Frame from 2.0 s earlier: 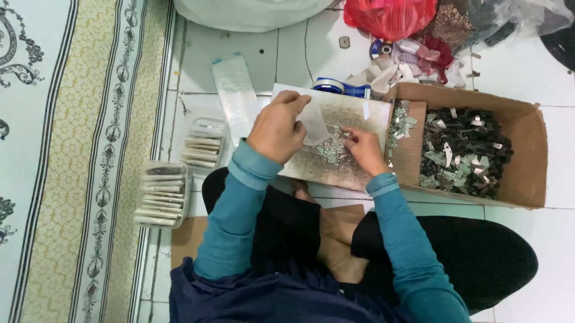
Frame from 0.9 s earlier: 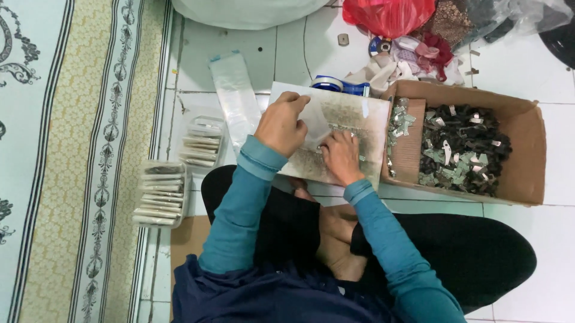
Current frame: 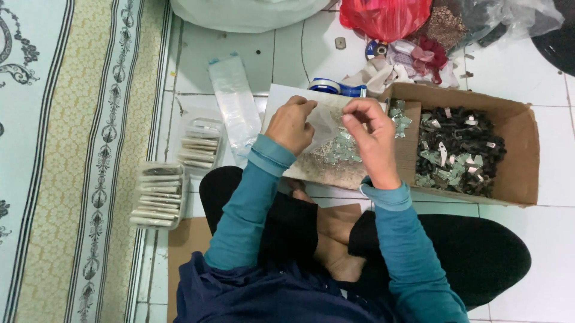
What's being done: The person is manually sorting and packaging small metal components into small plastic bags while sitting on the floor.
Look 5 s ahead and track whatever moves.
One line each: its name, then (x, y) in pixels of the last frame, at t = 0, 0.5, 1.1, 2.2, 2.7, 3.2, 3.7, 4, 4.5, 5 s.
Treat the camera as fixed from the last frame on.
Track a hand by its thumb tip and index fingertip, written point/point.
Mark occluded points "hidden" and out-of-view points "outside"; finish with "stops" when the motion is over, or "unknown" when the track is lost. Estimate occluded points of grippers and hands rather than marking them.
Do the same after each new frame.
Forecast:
small clear plastic bag: (323, 126) (313, 114) (315, 116) (315, 124) (325, 123) (320, 115) (314, 113) (319, 117) (336, 117) (319, 111)
left hand: (306, 124)/(314, 102) (295, 115)/(307, 83) (297, 116)/(308, 85) (301, 124)/(308, 99) (313, 124)/(321, 99) (305, 119)/(315, 87) (300, 114)/(307, 84) (303, 118)/(312, 91) (322, 122)/(331, 96) (305, 111)/(314, 82)
right hand: (344, 117)/(344, 112) (334, 151)/(334, 144) (342, 148)/(345, 142) (331, 157)/(332, 154) (356, 119)/(354, 111) (354, 118)/(350, 110) (342, 145)/(343, 139) (352, 137)/(351, 131) (347, 110)/(351, 96) (339, 144)/(340, 136)

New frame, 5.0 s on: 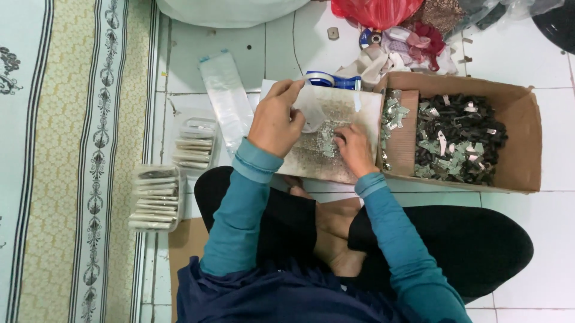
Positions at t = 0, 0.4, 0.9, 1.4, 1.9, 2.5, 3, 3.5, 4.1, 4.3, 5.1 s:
small clear plastic bag: (310, 109) (317, 112) (314, 107) (310, 117) (313, 121) (313, 118) (318, 120) (330, 123) (322, 126) (321, 126) (325, 108)
small flat metal piece: hidden hidden hidden hidden hidden hidden hidden hidden (353, 98) (321, 115) hidden
left hand: (295, 110)/(303, 79) (304, 115)/(311, 86) (297, 110)/(305, 79) (293, 117)/(310, 100) (296, 120)/(315, 95) (299, 122)/(307, 89) (305, 128)/(314, 98) (312, 111)/(315, 105) (307, 124)/(318, 99) (306, 123)/(317, 98) (298, 118)/(312, 88)
right hand: (336, 140)/(336, 131) (346, 127)/(349, 123) (342, 104)/(342, 97) (326, 142)/(328, 130) (329, 137)/(329, 133) (330, 136)/(332, 132) (329, 111)/(322, 110) (341, 112)/(338, 107) (354, 102)/(356, 96) (322, 119)/(325, 110) (338, 136)/(337, 129)

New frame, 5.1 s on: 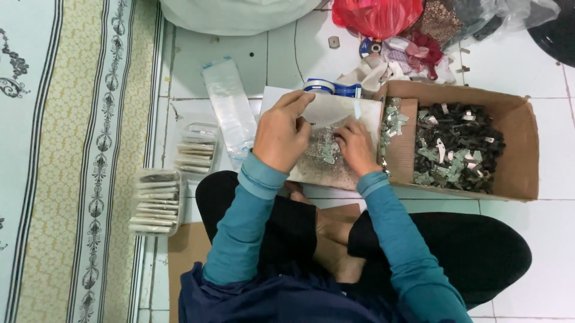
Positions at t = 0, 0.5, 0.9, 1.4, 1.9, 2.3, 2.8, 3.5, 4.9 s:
small clear plastic bag: (325, 111) (327, 115) (322, 113) (321, 115) (322, 117) (326, 111) (322, 109) (321, 109) (316, 104)
left hand: (299, 121)/(313, 93) (302, 124)/(311, 99) (298, 122)/(308, 96) (298, 123)/(306, 98) (301, 125)/(309, 99) (305, 121)/(313, 97) (298, 118)/(307, 90) (299, 118)/(306, 91) (295, 113)/(303, 81)
right hand: (337, 140)/(336, 133) (358, 115)/(358, 108) (358, 102)/(356, 93) (336, 146)/(336, 141) (355, 137)/(352, 126) (344, 97)/(344, 81) (341, 145)/(345, 139) (350, 93)/(351, 87) (328, 142)/(330, 136)

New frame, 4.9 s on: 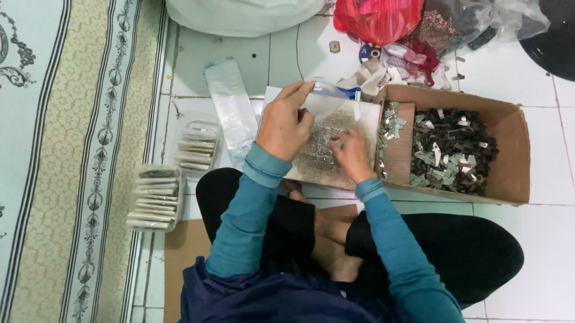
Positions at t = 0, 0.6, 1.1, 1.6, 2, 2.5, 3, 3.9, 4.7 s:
small clear plastic bag: (323, 102) (326, 108) (331, 100) (331, 106) (333, 110) (335, 102) (337, 110) (353, 117) (355, 111)
small flat metal piece: hidden hidden hidden (339, 149) (330, 110) hidden hidden hidden hidden
left hand: (303, 111)/(311, 80) (308, 116)/(314, 90) (310, 110)/(320, 80) (311, 117)/(319, 89) (315, 119)/(324, 93) (313, 110)/(324, 80) (315, 117)/(324, 91) (329, 123)/(341, 98) (333, 121)/(346, 94)
right hand: (331, 143)/(332, 138) (353, 103)/(353, 96) (335, 147)/(334, 142) (335, 152)/(339, 147) (346, 104)/(350, 98) (331, 153)/(331, 149) (364, 102)/(365, 98) (357, 149)/(359, 146) (381, 106)/(381, 98)

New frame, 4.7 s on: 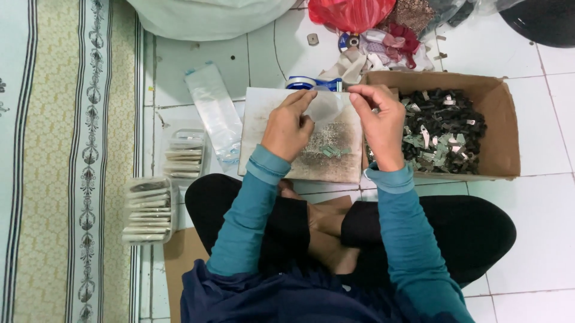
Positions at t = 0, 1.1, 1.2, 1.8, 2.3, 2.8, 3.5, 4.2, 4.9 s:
small clear plastic bag: (325, 106) (320, 109) (320, 109) (318, 103) (314, 106) (310, 106) (314, 108) stops
small flat metal piece: hidden (342, 134) (349, 119) hidden hidden hidden hidden hidden hidden
left hand: (306, 118)/(315, 90) (299, 121)/(307, 94) (300, 121)/(309, 94) (298, 114)/(309, 82) (294, 118)/(302, 89) (289, 117)/(296, 88) (294, 119)/(303, 91) stops
right hand: (351, 98)/(350, 90) (343, 139)/(346, 134) (351, 125)/(353, 120) (335, 149)/(332, 139) (339, 136)/(341, 131) (331, 94)/(335, 87) (335, 157)/(338, 150) (336, 97)/(340, 89) (343, 155)/(346, 153)

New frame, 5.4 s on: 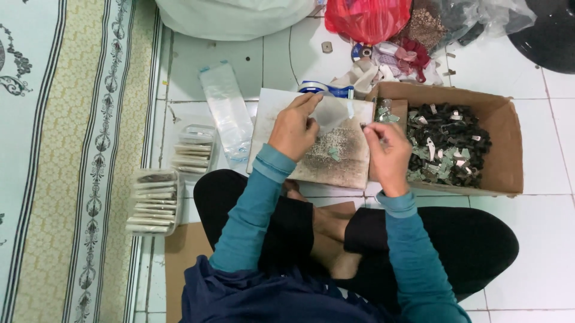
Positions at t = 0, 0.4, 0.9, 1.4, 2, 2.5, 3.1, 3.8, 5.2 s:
small clear plastic bag: (330, 112) (324, 109) (330, 104) (327, 109) (335, 104) (330, 108) (325, 108) (327, 108) (309, 119)
small flat metal piece: hidden hidden (342, 156) (329, 102) hidden hidden hidden hidden hidden
left hand: (311, 120)/(321, 93) (305, 117)/(312, 90) (310, 113)/(320, 84) (308, 118)/(317, 91) (315, 114)/(325, 81) (310, 117)/(321, 89) (305, 120)/(314, 92) (308, 118)/(318, 89) (263, 113)/(258, 93)
right hand: (365, 129)/(366, 128) (349, 104)/(350, 95) (340, 158)/(341, 156) (343, 100)/(343, 92) (332, 154)/(332, 151) (337, 150)/(337, 146) (345, 96)/(344, 86) (337, 149)/(340, 145) (332, 120)/(334, 121)

